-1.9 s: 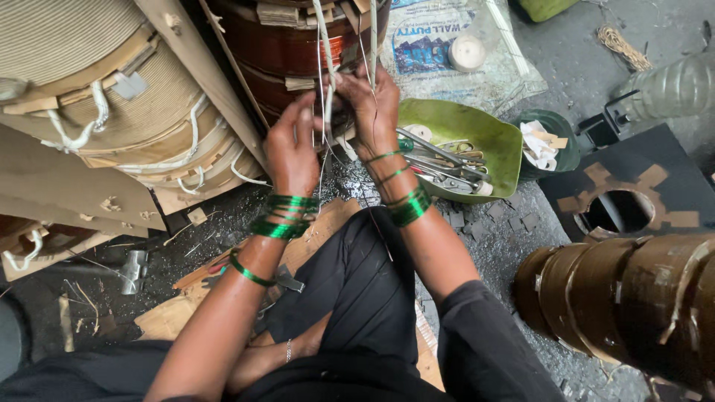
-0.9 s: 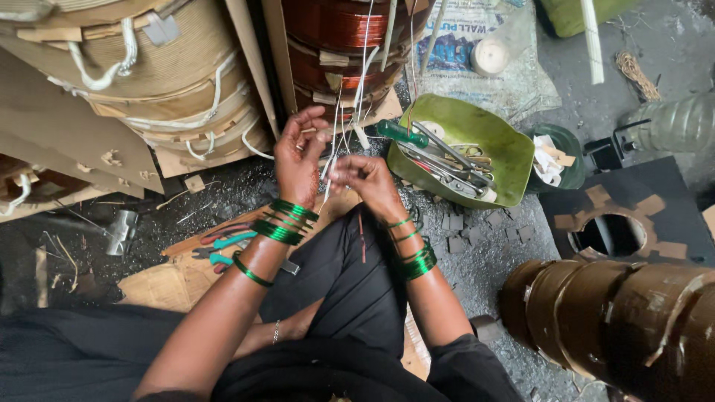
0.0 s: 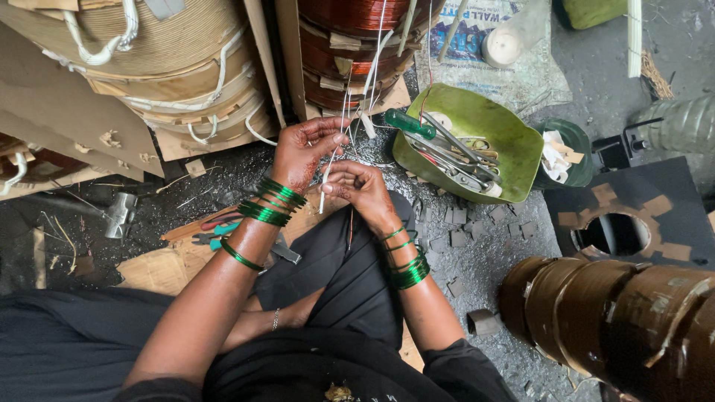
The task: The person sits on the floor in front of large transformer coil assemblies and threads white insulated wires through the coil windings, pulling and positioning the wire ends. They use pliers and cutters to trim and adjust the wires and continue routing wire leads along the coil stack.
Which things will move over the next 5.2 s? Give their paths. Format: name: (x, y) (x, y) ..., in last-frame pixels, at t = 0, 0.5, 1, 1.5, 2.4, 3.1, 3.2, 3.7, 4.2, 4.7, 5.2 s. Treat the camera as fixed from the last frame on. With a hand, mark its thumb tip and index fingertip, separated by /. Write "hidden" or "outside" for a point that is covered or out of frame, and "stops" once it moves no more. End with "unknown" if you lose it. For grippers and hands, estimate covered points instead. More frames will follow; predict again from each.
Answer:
white-sleeved wire lead: (330, 168) (330, 168) (332, 169) (339, 147) (343, 98) (364, 56) (362, 53) (366, 63) (374, 62) stops
thin copper wire: (351, 223) (345, 222) (333, 221) (348, 221) (362, 223) (360, 221) (359, 223) stops
left hand: (339, 138)/(344, 123) (339, 138)/(343, 123) (342, 136)/(345, 124) (340, 131)/(345, 120) (343, 101)/(345, 101) (365, 57)/(371, 61) (364, 50)/(370, 57) (344, 74)/(358, 68) (366, 108)/(372, 94) (378, 79)/(369, 71) (370, 68)/(375, 60)
right hand: (326, 189)/(324, 172) (326, 187)/(322, 172) (334, 167)/(326, 167) (349, 138)/(345, 135) (366, 106)/(357, 104) (351, 104)/(351, 105) (349, 103)/(349, 105) (368, 72)/(357, 76) (380, 80)/(374, 74) (391, 83)/(386, 79) (389, 77)/(384, 76)

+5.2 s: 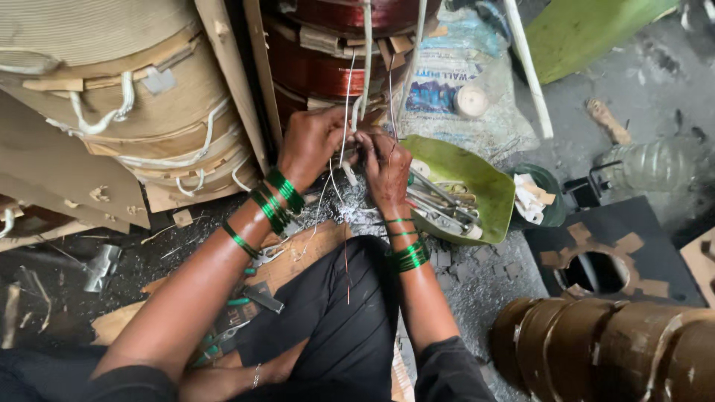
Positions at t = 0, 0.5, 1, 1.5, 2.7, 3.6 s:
white-sleeved wire lead: (354, 121) (360, 116) (361, 111) (361, 109) (368, 107) (370, 103)
left hand: (347, 127)/(351, 120) (347, 120)/(353, 117) (341, 123)/(351, 117) (347, 120)/(353, 114) (353, 119)/(358, 113) (356, 115)/(364, 109)
right hand: (364, 134)/(360, 133) (371, 130)/(369, 130) (362, 134)/(361, 132) (369, 138)/(378, 133) (376, 128)/(363, 149) (371, 136)/(377, 130)

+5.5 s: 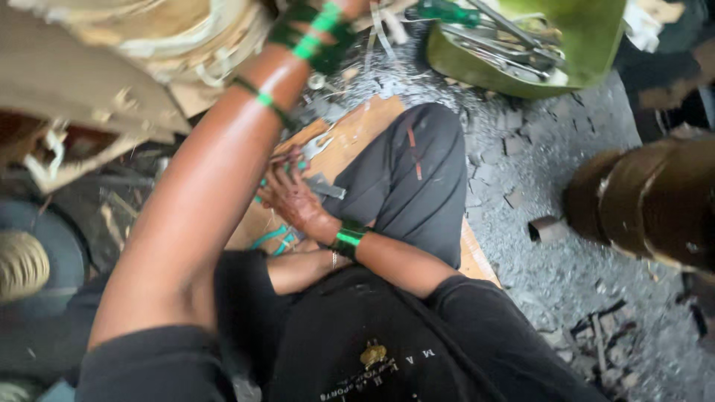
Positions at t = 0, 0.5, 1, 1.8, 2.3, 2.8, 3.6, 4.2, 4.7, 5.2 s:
teal-handled cutting pliers: (285, 175) (342, 95) (392, 13) (359, 105) (319, 162) (317, 173) (329, 157) (339, 144) (319, 148) (316, 143)
right hand: (267, 202)/(264, 182) (310, 124)/(310, 112) (350, 53)/(363, 24) (330, 124)/(332, 124) (309, 174)/(301, 156) (306, 181)/(301, 165) (302, 189)/(299, 177) (343, 132)/(342, 139) (313, 136)/(309, 131) (292, 140)/(292, 130)

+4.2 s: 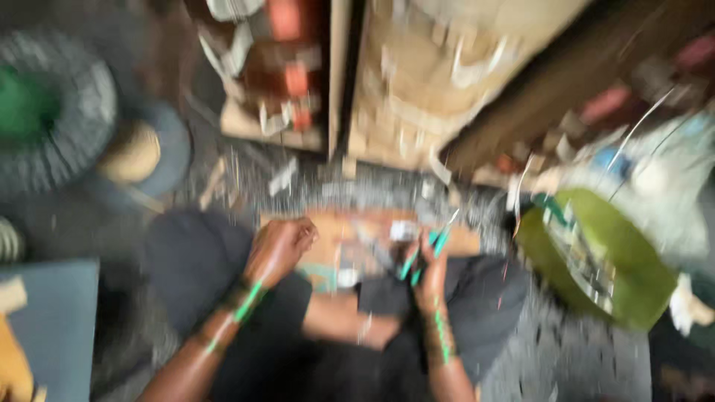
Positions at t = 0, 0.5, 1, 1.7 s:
teal-handled cutting pliers: (430, 246) (407, 233) (406, 225) (369, 264)
left hand: (311, 234)/(311, 228) outside unknown
right hand: (424, 238)/(418, 242) (396, 225)/(394, 219) (383, 217)/(386, 211) (333, 280)/(344, 257)

